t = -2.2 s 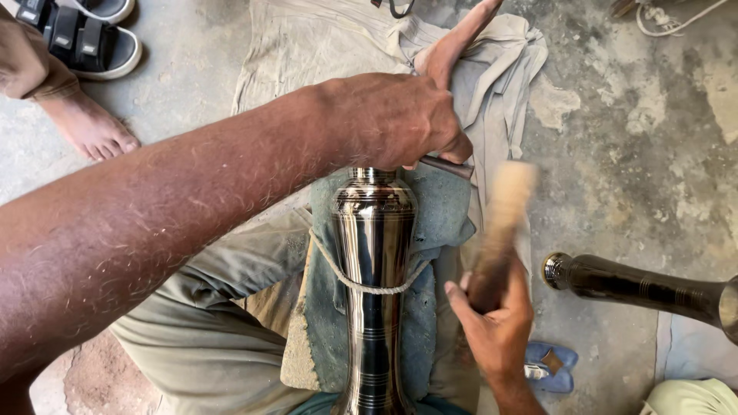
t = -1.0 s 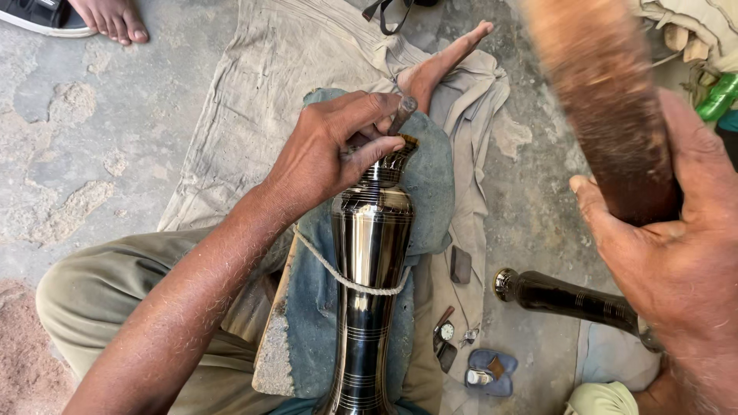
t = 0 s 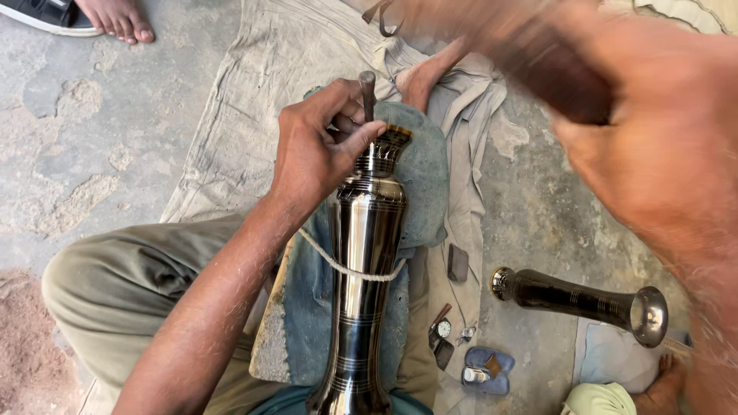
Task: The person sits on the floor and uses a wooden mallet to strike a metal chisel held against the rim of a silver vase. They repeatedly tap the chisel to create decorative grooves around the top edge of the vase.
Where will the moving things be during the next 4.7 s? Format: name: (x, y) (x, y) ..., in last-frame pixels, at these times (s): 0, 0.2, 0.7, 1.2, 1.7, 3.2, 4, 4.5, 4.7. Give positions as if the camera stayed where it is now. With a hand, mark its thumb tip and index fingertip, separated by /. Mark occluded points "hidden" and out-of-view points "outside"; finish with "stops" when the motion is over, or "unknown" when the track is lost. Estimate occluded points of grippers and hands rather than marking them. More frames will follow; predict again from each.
wooden mallet stick: (536, 63) (520, 94) (414, 275) (407, 291) (455, 287) (429, 289) (456, 289) (542, 198) (549, 181)
metal chisel: (369, 101) (331, 119) (284, 295) (295, 294) (399, 129) (396, 176) (422, 106) (407, 110) (410, 114)
shiny silver vase with gold rim: (362, 271) (362, 271) (353, 248) (357, 263) stops
left hand: (386, 125)/(369, 103) (351, 148)/(332, 142) (298, 300)/(291, 279) (327, 307)/(331, 295) (375, 144)/(414, 113) (388, 160)/(405, 174) (415, 128)/(445, 96) (389, 136)/(417, 93) (390, 139)/(421, 99)
right hand: (543, 109)/(535, 47) (519, 164)/(538, 125) (361, 326)/(383, 279) (392, 317)/(407, 281) (425, 330)/(442, 286) (376, 309)/(393, 286) (413, 300)/(427, 283) (508, 248)/(543, 207) (519, 232)/(563, 181)

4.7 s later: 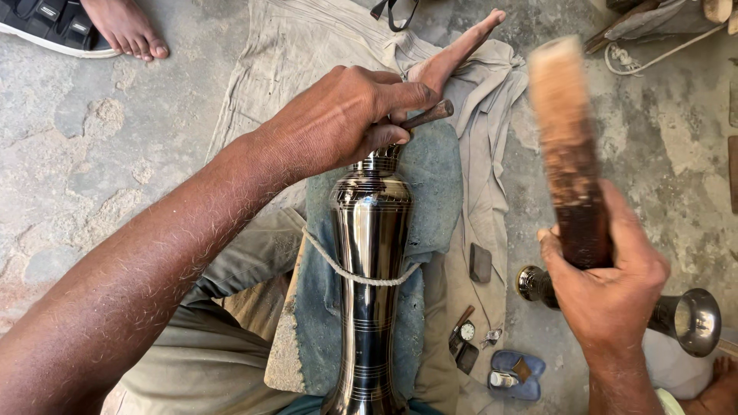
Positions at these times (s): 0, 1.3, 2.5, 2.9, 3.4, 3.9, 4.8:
wooden mallet stick: (574, 179) (700, 100) (511, 232) (505, 237) (518, 298) (441, 285) (459, 310)
metal chisel: (422, 118) (409, 100) (441, 145) (446, 150) (369, 100) (394, 387) (425, 152)
shiny silver vase with gold rim: (370, 277) (370, 277) (370, 277) (370, 277) (370, 277) (368, 272) (349, 286)
left hand: (403, 144)/(433, 102) (420, 129)/(421, 82) (407, 119)/(472, 132) (409, 137)/(477, 140) (359, 131)/(370, 92) (407, 410)/(402, 398) (412, 169)/(446, 141)
right hand: (544, 233)/(590, 178) (616, 141)/(654, 84) (486, 267)/(504, 259) (474, 273)/(486, 260) (477, 300)/(489, 290) (381, 331)/(399, 271) (451, 338)/(462, 293)

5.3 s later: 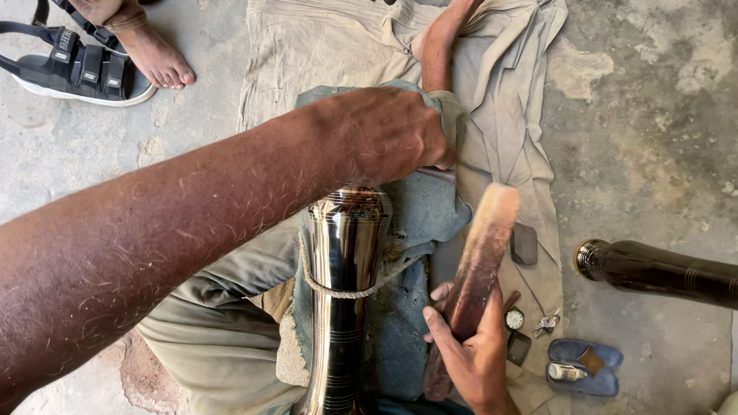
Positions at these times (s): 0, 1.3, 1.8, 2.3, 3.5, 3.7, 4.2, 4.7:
wooden mallet stick: (473, 288) (584, 243) (637, 142) (564, 81) (577, 21) (518, 34) (551, 38) outside
metal chisel: (434, 172) (450, 158) (419, 121) (385, 104) (355, 107) (359, 104) (384, 97) (397, 98)
left hand: (419, 156)/(427, 162) (420, 142)/(463, 139) (406, 147)/(425, 99) (395, 134)/(376, 90) (384, 117)/(351, 123) (389, 120)/(359, 125) (404, 123)/(379, 97) (415, 120)/(409, 74)
right hand: (432, 310)/(465, 268) (515, 271)/(614, 219) (554, 187)/(622, 83) (565, 127)/(520, 12) (634, 102)/(625, 5) (611, 94)/outside (563, 82)/(517, 2) (665, 117)/(726, 30)

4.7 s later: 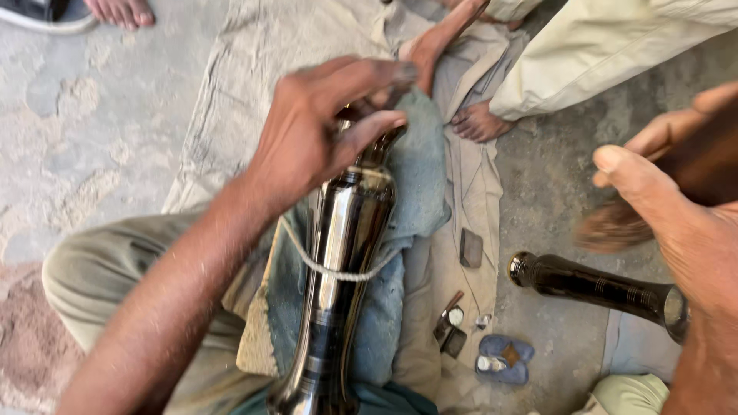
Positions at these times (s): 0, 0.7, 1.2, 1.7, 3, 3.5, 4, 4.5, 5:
wooden mallet stick: (686, 161) (500, 248) (521, 251) (630, 188) (579, 17) (525, 27) (572, 88) (646, 141) (543, 154)
metal chisel: (392, 92) (430, 141) (431, 152) (419, 105) (355, 85) (369, 91) (403, 85) (421, 101) (420, 108)
left hand: (404, 118)/(409, 72) (401, 147)/(452, 129) (396, 129)/(452, 139) (405, 131)/(417, 92) (384, 106)/(354, 98) (393, 110)/(369, 96) (407, 120)/(404, 79) (408, 131)/(429, 84) (406, 131)/(427, 93)
right hand: (607, 156)/(659, 97) (452, 272)/(476, 250) (459, 266)/(480, 255) (541, 192)/(563, 185) (611, 61)/(584, 13) (589, 82)/(537, 3) (614, 121)/(620, 71) (558, 209)/(589, 144) (568, 204)/(606, 126)

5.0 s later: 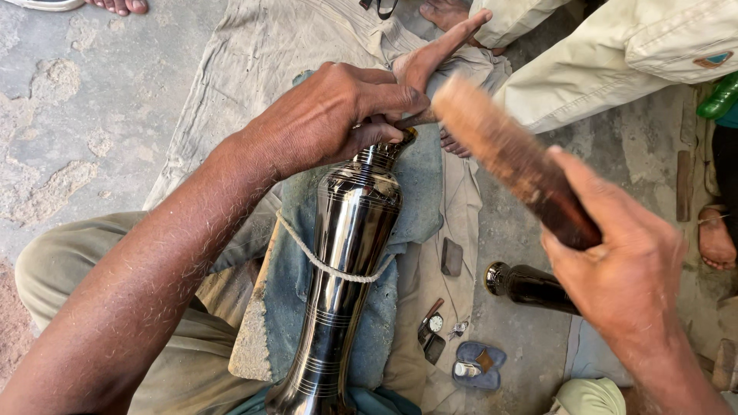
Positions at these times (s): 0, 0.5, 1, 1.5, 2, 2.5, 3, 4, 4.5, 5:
wooden mallet stick: (525, 171) (579, 70) (616, 11) (598, 134) (528, 173) (548, 138) (640, 139) (492, 155) (597, 192) (490, 155)
metal chisel: (413, 120) (396, 96) (360, 90) (397, 91) (399, 118) (396, 112) (373, 93) (383, 108) (382, 100) (388, 110)
left hand: (399, 141)/(421, 107) (392, 127)/(393, 71) (380, 123)/(357, 83) (400, 121)/(408, 78) (380, 139)/(412, 101) (385, 133)/(402, 100) (376, 126)/(365, 93) (380, 132)/(381, 99) (375, 125)/(370, 95) (379, 128)/(388, 97)
right hand: (545, 218)/(581, 149) (552, 122)/(565, 38) (561, 51)/(560, 37) (540, 165)/(553, 136) (491, 239)/(536, 169) (517, 208)/(551, 136) (528, 162)/(581, 107) (498, 214)/(529, 197) (520, 210)/(536, 191) (491, 219)/(517, 202)

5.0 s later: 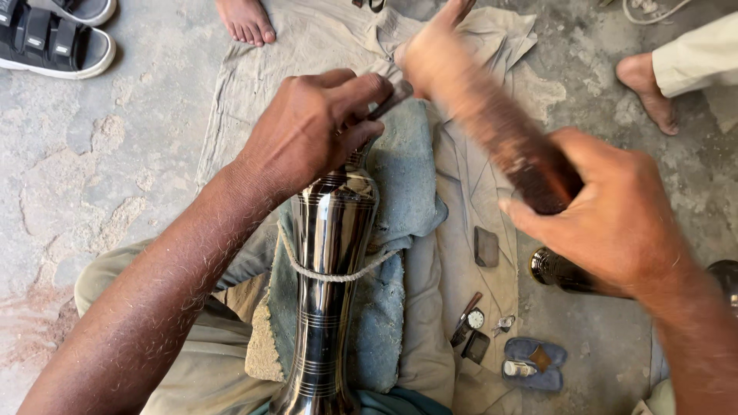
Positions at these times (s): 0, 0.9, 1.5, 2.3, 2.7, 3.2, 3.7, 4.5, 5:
wooden mallet stick: (502, 133) (618, 108) (453, 296) (453, 296) (496, 277) (573, 189) (501, 140) (528, 47) (475, 69)
metal chisel: (386, 105) (383, 94) (306, 302) (313, 236) (390, 99) (399, 123) (385, 112) (324, 95) (336, 99)
left hand: (382, 125)/(384, 92) (379, 121)/(374, 89) (327, 326)/(317, 308) (345, 250)/(342, 225) (386, 129)/(395, 81) (378, 139)/(412, 106) (373, 137)/(390, 94) (350, 113)/(328, 86) (353, 117)/(332, 72)
right hand: (521, 201)/(549, 178) (515, 135)/(558, 124) (468, 302)/(486, 283) (450, 336)/(467, 280) (485, 337)/(492, 279) (497, 243)/(536, 202) (526, 186)/(552, 134) (560, 118)/(576, 23) (550, 139)/(518, 19)

